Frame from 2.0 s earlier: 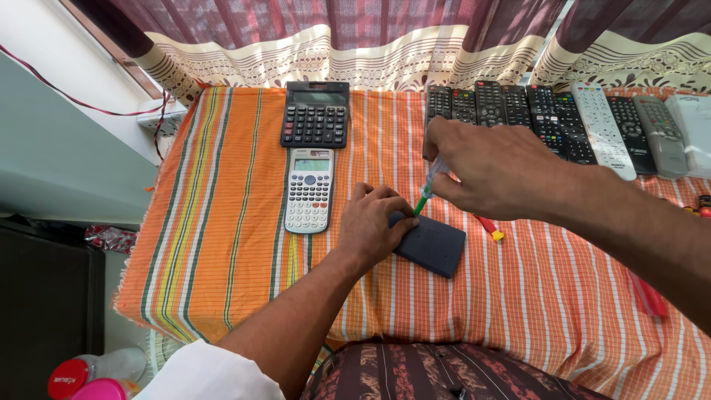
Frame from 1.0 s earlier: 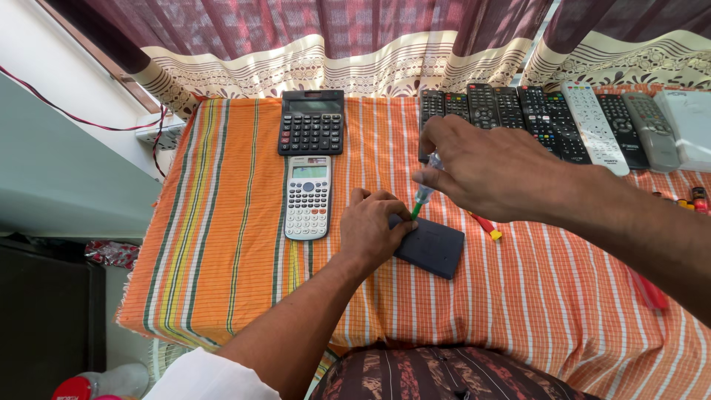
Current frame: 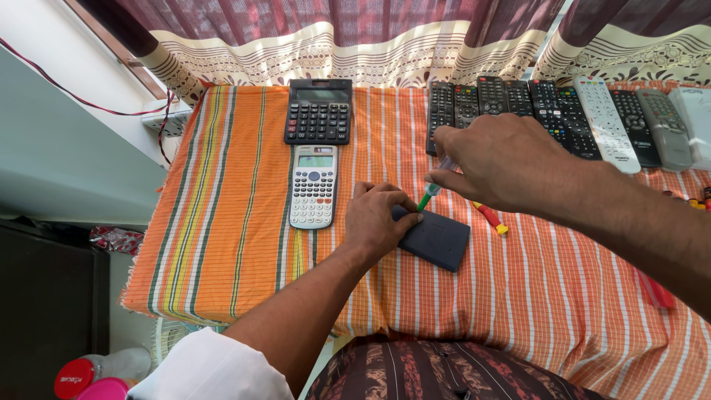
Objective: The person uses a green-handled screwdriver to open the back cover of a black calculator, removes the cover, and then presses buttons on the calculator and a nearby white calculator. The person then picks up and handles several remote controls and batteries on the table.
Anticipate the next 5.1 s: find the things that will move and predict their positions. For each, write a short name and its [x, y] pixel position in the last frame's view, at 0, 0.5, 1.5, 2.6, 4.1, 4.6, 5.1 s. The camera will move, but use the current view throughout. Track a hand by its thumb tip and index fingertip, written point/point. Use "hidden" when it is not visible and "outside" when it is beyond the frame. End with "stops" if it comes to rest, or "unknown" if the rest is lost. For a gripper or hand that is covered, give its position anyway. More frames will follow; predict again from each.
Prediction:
green screwdriver with clear handle: [432, 188] [434, 184] [443, 195] [442, 191] [456, 172] [458, 201] [460, 207]
dark navy calculator with plain back cover: [431, 237] [431, 236] [431, 242] [430, 237] [428, 234] [427, 236] [417, 232]
left hand: [420, 221]/[411, 214] [419, 219]/[412, 213] [420, 239]/[410, 209] [421, 235]/[406, 203] [420, 232]/[405, 200] [421, 268]/[426, 213] [423, 269]/[421, 209]
right hand: [436, 182]/[458, 158] [432, 177]/[457, 147] [451, 195]/[463, 168] [454, 200]/[464, 168] [475, 174]/[489, 151] [476, 211]/[493, 209] [480, 228]/[499, 224]

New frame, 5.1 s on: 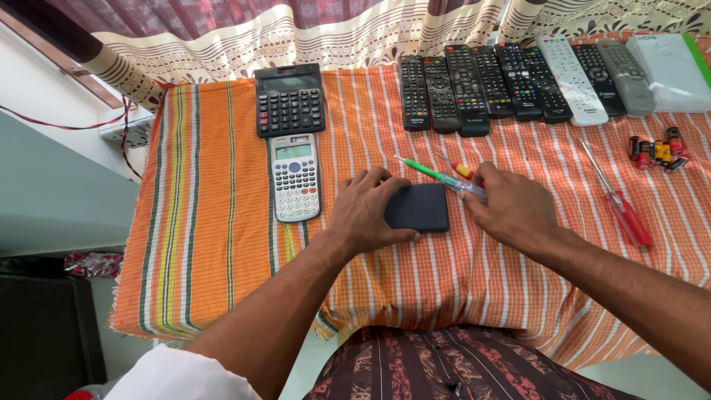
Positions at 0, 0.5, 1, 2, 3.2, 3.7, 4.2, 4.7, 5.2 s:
green screwdriver with clear handle: [442, 178] [442, 180] [419, 174] stops
dark navy calculator with plain back cover: [403, 209] [389, 204] [388, 204] [387, 204] [389, 208] [387, 209] [371, 216] stops
left hand: [414, 244]/[405, 185] [402, 238]/[385, 185] [399, 235]/[391, 186] [399, 230]/[390, 187] [401, 233]/[391, 192] [399, 205]/[389, 191] [483, 169]/[475, 163] [528, 162]/[525, 158] [533, 162]/[520, 159]
right hand: [464, 196]/[482, 190] [452, 195]/[472, 178] [423, 207]/[429, 186] [416, 205]/[426, 187] [418, 209]/[428, 192] [429, 185]/[437, 181] [538, 169]/[544, 162] [548, 164]/[548, 158] [536, 161]/[533, 157]

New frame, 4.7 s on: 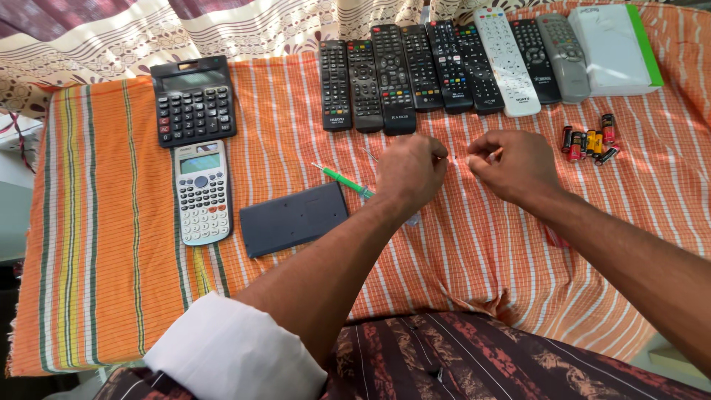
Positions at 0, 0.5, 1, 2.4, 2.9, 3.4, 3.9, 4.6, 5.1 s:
dark navy calculator with plain back cover: [294, 220] [294, 220] [294, 220] [294, 220] [294, 220] [306, 220] [314, 217] stops
left hand: [444, 161]/[443, 156] [454, 158]/[444, 154] [453, 154]/[448, 148] [413, 164]/[404, 165] [372, 190]/[364, 188] [310, 228]/[298, 205] [305, 251]/[294, 214] stops
right hand: [468, 161]/[471, 152] [459, 156]/[458, 150] [458, 154]/[465, 151] [413, 155]/[414, 159] [376, 180]/[378, 184] [338, 209]/[344, 212] [324, 229]/[331, 222] [322, 230]/[324, 227] [312, 230]/[318, 230]

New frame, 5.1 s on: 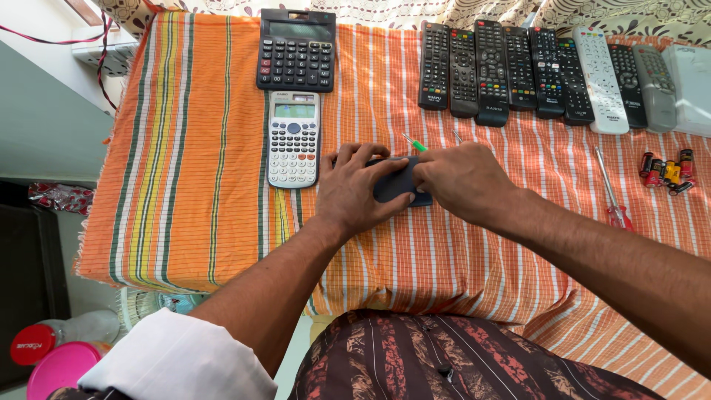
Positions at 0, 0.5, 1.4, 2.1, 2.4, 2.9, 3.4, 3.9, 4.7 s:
green screwdriver with clear handle: [422, 149] [422, 149] [422, 149] [422, 149] [445, 167] [460, 139] [464, 170] [463, 170] [444, 165]
right hand: [422, 181]/[425, 183] [422, 187]/[423, 182] [427, 196]/[429, 188] [434, 196]/[433, 186] [455, 188]/[461, 171] [476, 154]/[469, 131] [473, 180]/[470, 163] [477, 182]/[463, 163] [443, 175]/[446, 150]

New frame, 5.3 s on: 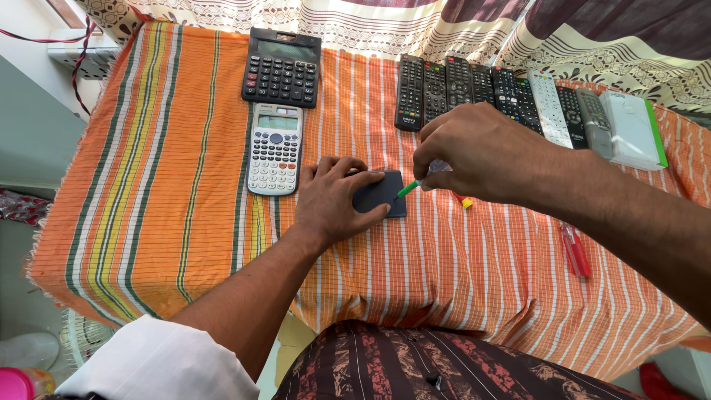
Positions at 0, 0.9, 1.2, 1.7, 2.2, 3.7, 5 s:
right hand: [428, 189]/[419, 172] [426, 176]/[429, 166] [427, 175]/[426, 163] [428, 180]/[419, 169] [428, 181]/[425, 167] [434, 177]/[429, 145] [432, 168]/[428, 148]

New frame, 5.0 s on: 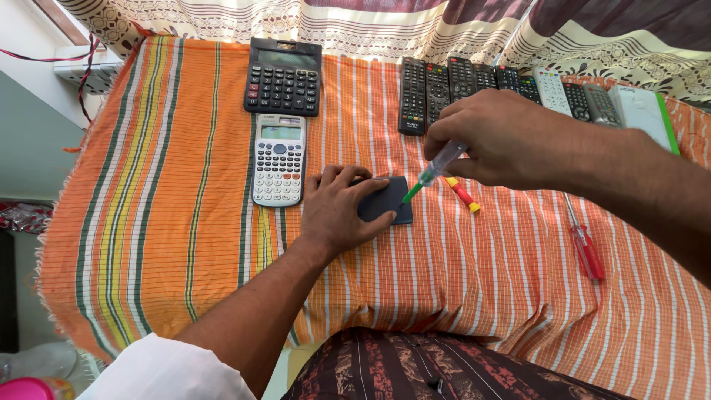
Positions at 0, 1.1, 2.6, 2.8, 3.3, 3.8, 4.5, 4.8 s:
right hand: [438, 175]/[434, 155] [418, 179]/[448, 166] [429, 178]/[444, 159] [424, 172]/[450, 165] [447, 182]/[441, 151] [417, 164]/[433, 138] [422, 172]/[444, 162] [436, 177]/[447, 135]

